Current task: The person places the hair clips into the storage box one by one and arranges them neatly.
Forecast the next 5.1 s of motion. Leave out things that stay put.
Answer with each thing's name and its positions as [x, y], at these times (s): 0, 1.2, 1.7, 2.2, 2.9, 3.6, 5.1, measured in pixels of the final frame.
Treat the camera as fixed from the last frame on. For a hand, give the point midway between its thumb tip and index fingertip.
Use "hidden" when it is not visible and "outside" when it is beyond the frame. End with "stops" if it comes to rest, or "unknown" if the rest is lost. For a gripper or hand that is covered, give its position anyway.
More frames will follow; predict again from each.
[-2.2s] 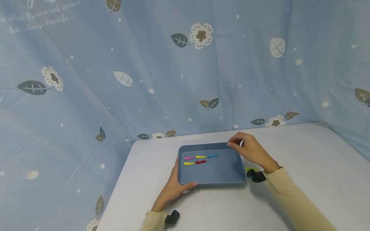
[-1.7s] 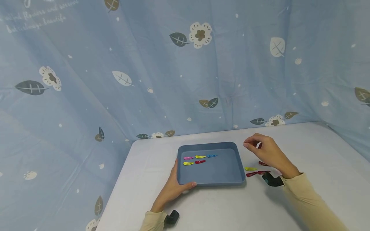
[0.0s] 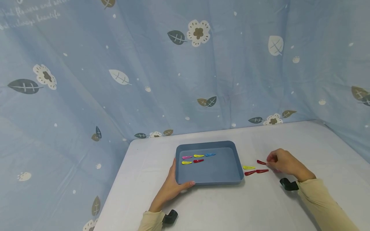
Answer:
red hair clip: [262, 162] [262, 163] [262, 162] [261, 162] [257, 159] [250, 157] [222, 151]
right hand: [269, 166] [269, 166] [269, 164] [266, 162] [263, 160] [255, 157] [227, 151]

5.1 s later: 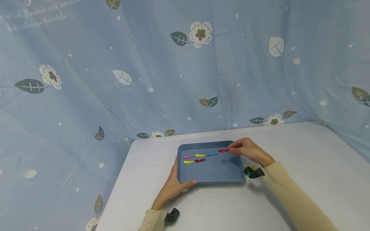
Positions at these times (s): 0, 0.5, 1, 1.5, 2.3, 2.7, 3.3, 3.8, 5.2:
red hair clip: [224, 151] [221, 151] [217, 152] [214, 152] [212, 156] [213, 157] [212, 159] stops
right hand: [228, 150] [224, 151] [221, 151] [218, 152] [217, 155] [216, 157] [216, 158] stops

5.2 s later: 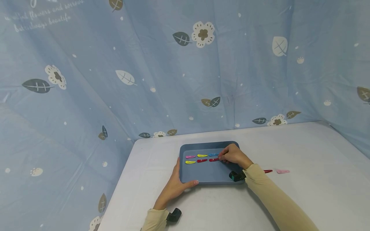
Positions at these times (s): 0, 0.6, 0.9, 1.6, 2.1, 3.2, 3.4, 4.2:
right hand: [218, 160] [219, 159] [219, 155] [227, 147] [227, 144] [251, 145] [253, 148] [256, 163]

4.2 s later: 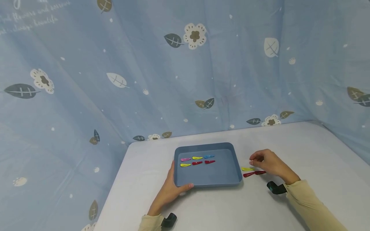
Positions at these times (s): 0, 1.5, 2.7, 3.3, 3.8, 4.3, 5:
right hand: [250, 164] [253, 171] [254, 170] [255, 168] [253, 167] stops

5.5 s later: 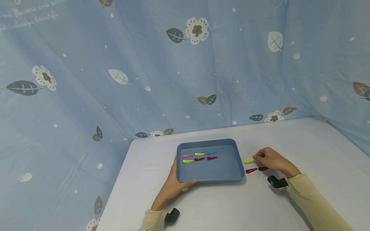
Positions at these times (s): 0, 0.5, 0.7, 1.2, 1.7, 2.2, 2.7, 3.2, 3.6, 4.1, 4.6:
yellow hair clip: [249, 160] [247, 159] [246, 157] [247, 155] [239, 152] [226, 150] [215, 151] [208, 153] [202, 155] [196, 159] [192, 161]
right hand: [255, 161] [253, 158] [252, 157] [252, 154] [244, 152] [231, 150] [222, 152] [213, 154] [207, 157] [201, 160] [196, 163]

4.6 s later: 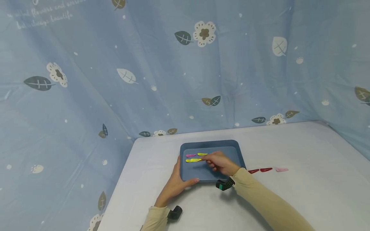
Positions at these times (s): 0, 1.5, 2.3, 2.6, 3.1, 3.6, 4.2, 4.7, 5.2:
yellow hair clip: [196, 160] [191, 165] [191, 166] stops
right hand: [200, 162] [196, 167] [196, 168] [196, 168] [196, 169] [196, 169] [196, 169] [196, 169] [200, 159]

